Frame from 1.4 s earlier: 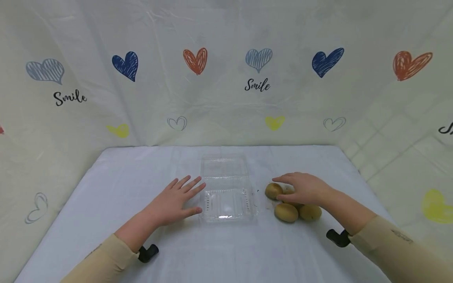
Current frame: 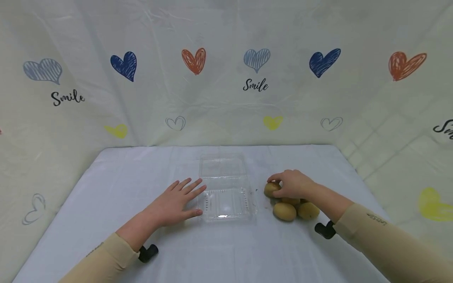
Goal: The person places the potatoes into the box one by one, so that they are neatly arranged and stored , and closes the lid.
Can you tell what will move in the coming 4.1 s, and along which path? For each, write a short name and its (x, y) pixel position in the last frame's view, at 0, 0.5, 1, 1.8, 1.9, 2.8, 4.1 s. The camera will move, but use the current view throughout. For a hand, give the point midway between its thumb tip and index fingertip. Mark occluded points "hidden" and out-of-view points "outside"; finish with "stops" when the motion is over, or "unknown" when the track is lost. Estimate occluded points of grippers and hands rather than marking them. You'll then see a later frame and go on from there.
round brown potato: (273, 190) (268, 182) (247, 186) (235, 199) (235, 199) (225, 197) (211, 194)
right hand: (277, 190) (274, 181) (253, 186) (241, 199) (242, 199) (232, 198) (220, 194)

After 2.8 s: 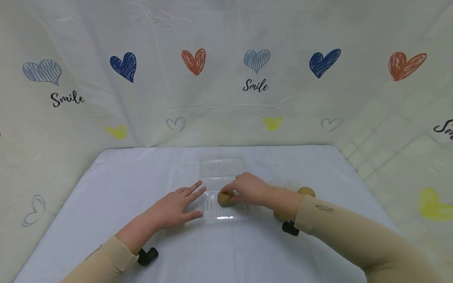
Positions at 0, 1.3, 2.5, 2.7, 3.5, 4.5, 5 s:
round brown potato: (226, 198) (211, 195) stops
oblong yellow potato: (282, 215) (282, 215) (282, 215) (282, 215) (285, 212) (281, 207) (265, 191)
right hand: (233, 199) (220, 195) (258, 190) (272, 195) (287, 214) (284, 208) (266, 194)

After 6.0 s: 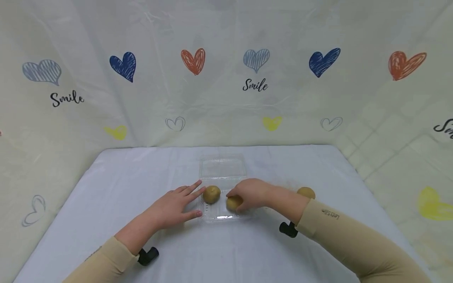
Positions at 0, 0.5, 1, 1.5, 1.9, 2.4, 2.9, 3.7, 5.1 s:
oblong yellow potato: (236, 203) (237, 202) (235, 205) (227, 209) (218, 209) (213, 209) stops
right hand: (238, 205) (243, 204) (244, 205) (235, 210) (227, 211) (223, 211) (231, 200) (273, 190) (295, 201)

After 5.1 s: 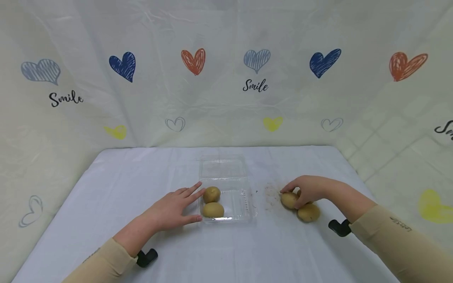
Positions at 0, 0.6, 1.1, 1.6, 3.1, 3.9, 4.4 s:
small yellow potato: (290, 200) (288, 195) (275, 190) (248, 187) (234, 198) (228, 195) (228, 195)
right hand: (295, 203) (293, 197) (280, 190) (253, 189) (241, 199) (234, 197) (239, 191)

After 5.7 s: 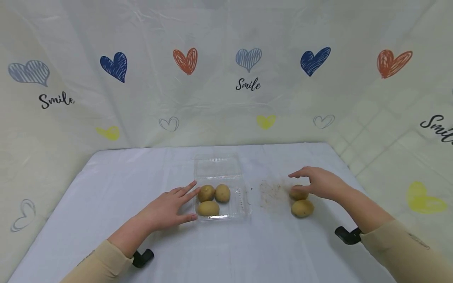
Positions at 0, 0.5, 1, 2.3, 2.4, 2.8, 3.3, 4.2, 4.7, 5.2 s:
small round potato: (299, 193) (298, 193) (298, 192) (259, 183) (254, 183) (240, 188) (237, 193) stops
right hand: (298, 185) (303, 193) (302, 194) (263, 185) (258, 186) (245, 190) (243, 196) (241, 195) (241, 193) (251, 189)

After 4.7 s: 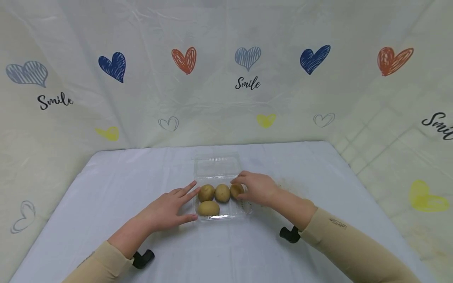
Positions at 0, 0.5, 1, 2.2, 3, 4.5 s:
oval yellow potato: (302, 208) (302, 208) (302, 208) (303, 207) (295, 201) (232, 200)
right hand: (241, 193) (251, 189) (276, 192) (307, 210) (298, 201) (237, 203)

